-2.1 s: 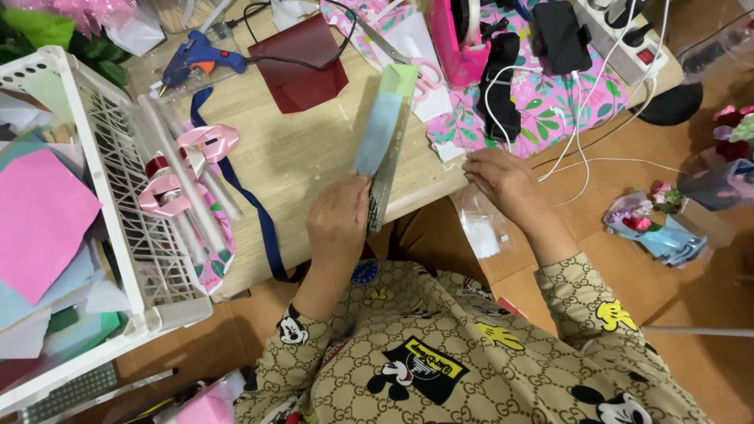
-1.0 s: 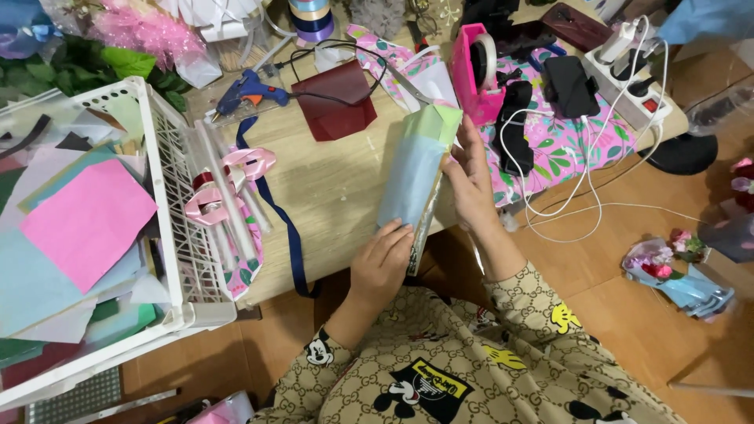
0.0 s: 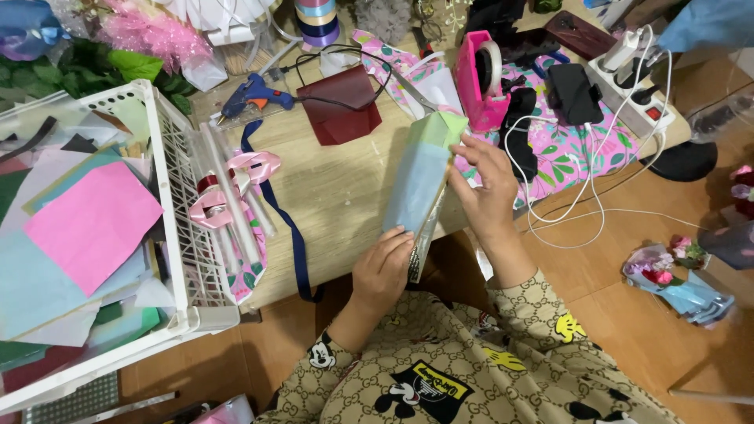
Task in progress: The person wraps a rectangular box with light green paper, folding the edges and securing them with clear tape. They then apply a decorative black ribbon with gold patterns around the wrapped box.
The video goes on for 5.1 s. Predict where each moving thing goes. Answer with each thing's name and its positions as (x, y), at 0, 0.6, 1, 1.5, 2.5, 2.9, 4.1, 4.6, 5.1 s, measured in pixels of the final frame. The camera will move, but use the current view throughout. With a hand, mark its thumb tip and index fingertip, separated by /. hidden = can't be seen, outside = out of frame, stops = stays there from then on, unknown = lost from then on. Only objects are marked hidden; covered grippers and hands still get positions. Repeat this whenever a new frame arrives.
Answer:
grey plastic-wrapped box: (429, 203) (419, 200) (416, 200) (414, 199) (412, 180) (426, 175) (421, 180) (438, 179) (438, 178)
light blue paper sheet: (416, 188) (413, 173) (411, 172) (410, 169) (409, 160) (418, 154) (414, 149) (426, 159) (424, 158)
left hand: (409, 246)/(415, 238) (393, 217)/(396, 206) (391, 214)/(393, 205) (393, 215)/(395, 205) (480, 221)/(485, 178) (432, 192)/(428, 182) (400, 194)/(410, 155) (418, 202)/(433, 171) (416, 201)/(431, 170)
right hand: (448, 166)/(455, 147) (439, 151)/(441, 147) (443, 149)/(441, 147) (443, 146)/(444, 144) (430, 156)/(438, 150) (437, 150)/(438, 146) (436, 138)/(431, 133) (450, 138)/(449, 140) (444, 133)/(445, 138)

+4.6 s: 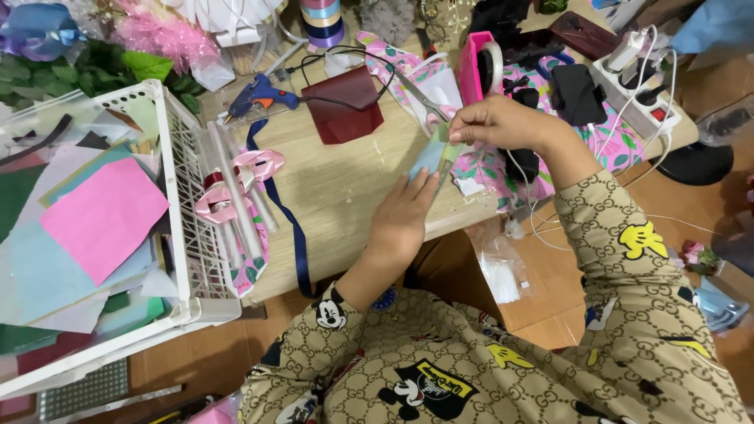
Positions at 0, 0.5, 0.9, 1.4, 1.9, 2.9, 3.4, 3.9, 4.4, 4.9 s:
grey plastic-wrapped box: (438, 179) (439, 177) (432, 183) (428, 179) (430, 176) (430, 183) (429, 179) (433, 180) (443, 207) (491, 204)
light blue paper sheet: (426, 159) (425, 158) (425, 161) (423, 156) (425, 155) (424, 159) (423, 158) (426, 160) (373, 187) (375, 194)
light green paper: (448, 140) (444, 143) (448, 137) (445, 136) (446, 134) (446, 136) (447, 136) (451, 140) (445, 144) (462, 123)
left hand: (419, 201)/(434, 171) (416, 200)/(433, 170) (412, 202)/(426, 175) (412, 196)/(423, 169) (413, 194)/(427, 169) (412, 198)/(426, 173) (411, 196)/(427, 170) (406, 197)/(423, 160) (347, 197)/(326, 157) (309, 207)/(285, 177)
right hand: (451, 138)/(450, 141) (445, 133)/(446, 139) (486, 100)/(482, 90) (533, 161)/(528, 154) (487, 195)/(484, 191) (513, 168)/(525, 156) (495, 195)/(493, 189) (457, 204)/(479, 162) (462, 201)/(479, 165) (516, 198)/(457, 175)

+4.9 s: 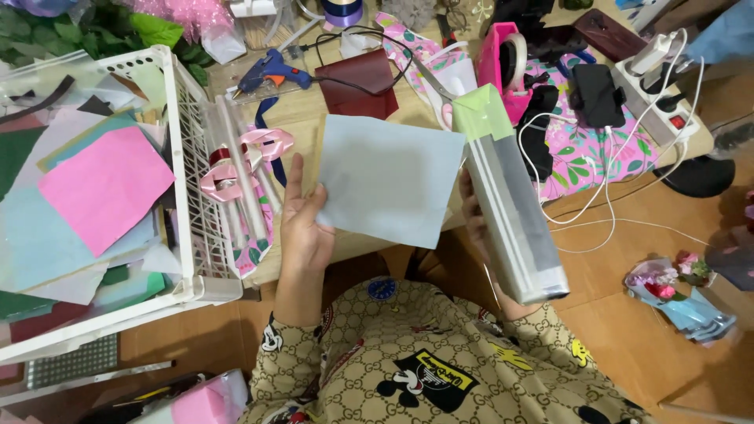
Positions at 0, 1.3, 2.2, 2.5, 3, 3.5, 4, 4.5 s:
grey plastic-wrapped box: (510, 198) (420, 144) stops
light blue paper sheet: (388, 180) (420, 160) (411, 170) (413, 172) (403, 174) (401, 171) stops
light green paper: (482, 113) (409, 113) stops
left hand: (320, 189)/(296, 157) (339, 212)/(306, 190) (423, 229)/(403, 189) (430, 234)/(406, 190) (415, 238)/(389, 191) (414, 233)/(387, 186) (416, 232)/(389, 186) (407, 234)/(380, 190)
right hand: (531, 194)/(472, 167) (481, 172)/(483, 167) (434, 237)/(434, 233) (436, 236)/(437, 232) (517, 191)/(516, 193) (506, 168)/(508, 165) (516, 197)/(511, 184) (509, 184)/(510, 178)

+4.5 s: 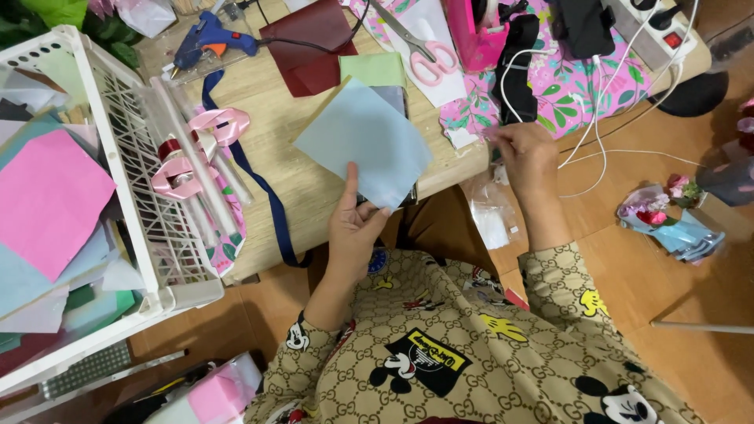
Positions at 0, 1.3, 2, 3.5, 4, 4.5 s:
grey plastic-wrapped box: (390, 100) (390, 100) (390, 100) (390, 100) (390, 100) (383, 127)
light blue paper sheet: (364, 141) (364, 142) (365, 142) (325, 173) outside (19, 235)
left hand: (385, 211)/(350, 166) (382, 209)/(345, 169) (383, 209)/(346, 169) (329, 219)/(282, 173) outside (22, 267)/outside
right hand: (491, 139)/(491, 132) (424, 187)/(427, 164) (426, 170)/(426, 167) (477, 147)/(487, 121) (506, 123)/(506, 113) (370, 218)/(370, 162)

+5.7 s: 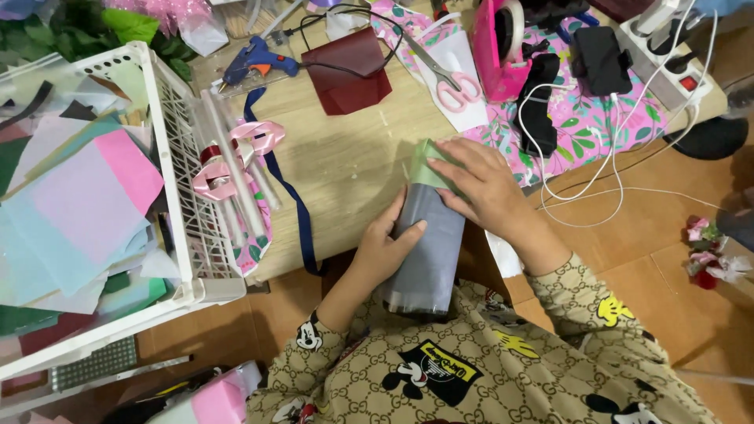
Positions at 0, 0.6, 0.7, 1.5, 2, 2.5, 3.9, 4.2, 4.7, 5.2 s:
grey plastic-wrapped box: (428, 233) (426, 212) (423, 210) (414, 227) (421, 227) (421, 228) (413, 218) stops
light green paper: (434, 165) (439, 151) (437, 149) (413, 173) (419, 172) (412, 167) (407, 161) stops
left hand: (424, 222)/(405, 184) (429, 229)/(390, 170) (437, 226)/(383, 166) (404, 202)/(392, 173) (397, 195)/(395, 175) (380, 184)/(395, 176) (368, 178)/(389, 181) stops
right hand: (434, 185)/(429, 162) (434, 187)/(437, 180) (434, 192)/(436, 185) (500, 154)/(503, 147) (501, 175)/(502, 160) (500, 176)/(498, 154) (497, 155)/(499, 150) (517, 152)/(511, 139) (509, 155)/(504, 140) (507, 170)/(519, 141)

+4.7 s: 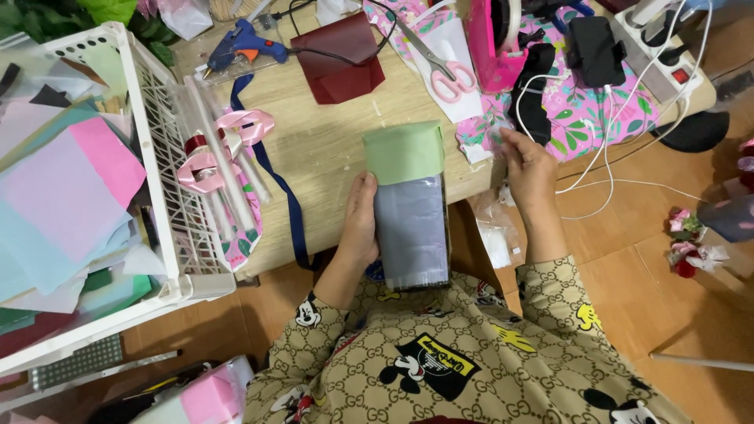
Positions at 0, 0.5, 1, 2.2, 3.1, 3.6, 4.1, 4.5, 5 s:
grey plastic-wrapped box: (409, 210) (409, 210) (412, 215) (431, 222) (434, 226) (437, 225) (428, 223) (424, 218) (409, 218)
light green paper: (404, 152) (404, 152) (409, 156) (404, 170) (409, 174) (413, 174) (420, 169) (423, 167) (391, 166)
left hand: (367, 171)/(384, 170) (367, 172)/(383, 171) (373, 177)/(389, 171) (417, 211)/(390, 193) (424, 212)/(391, 194) (432, 213)/(397, 193) (420, 206)/(397, 181) (415, 206)/(396, 178) (381, 200)/(372, 179)
right hand: (504, 147)/(500, 131) (502, 162)/(515, 133) (441, 186)/(437, 165) (435, 189)/(446, 167) (438, 192)/(447, 177) (451, 184)/(452, 186) (478, 173)/(472, 177) (486, 165)/(480, 168) (515, 136)/(517, 134)

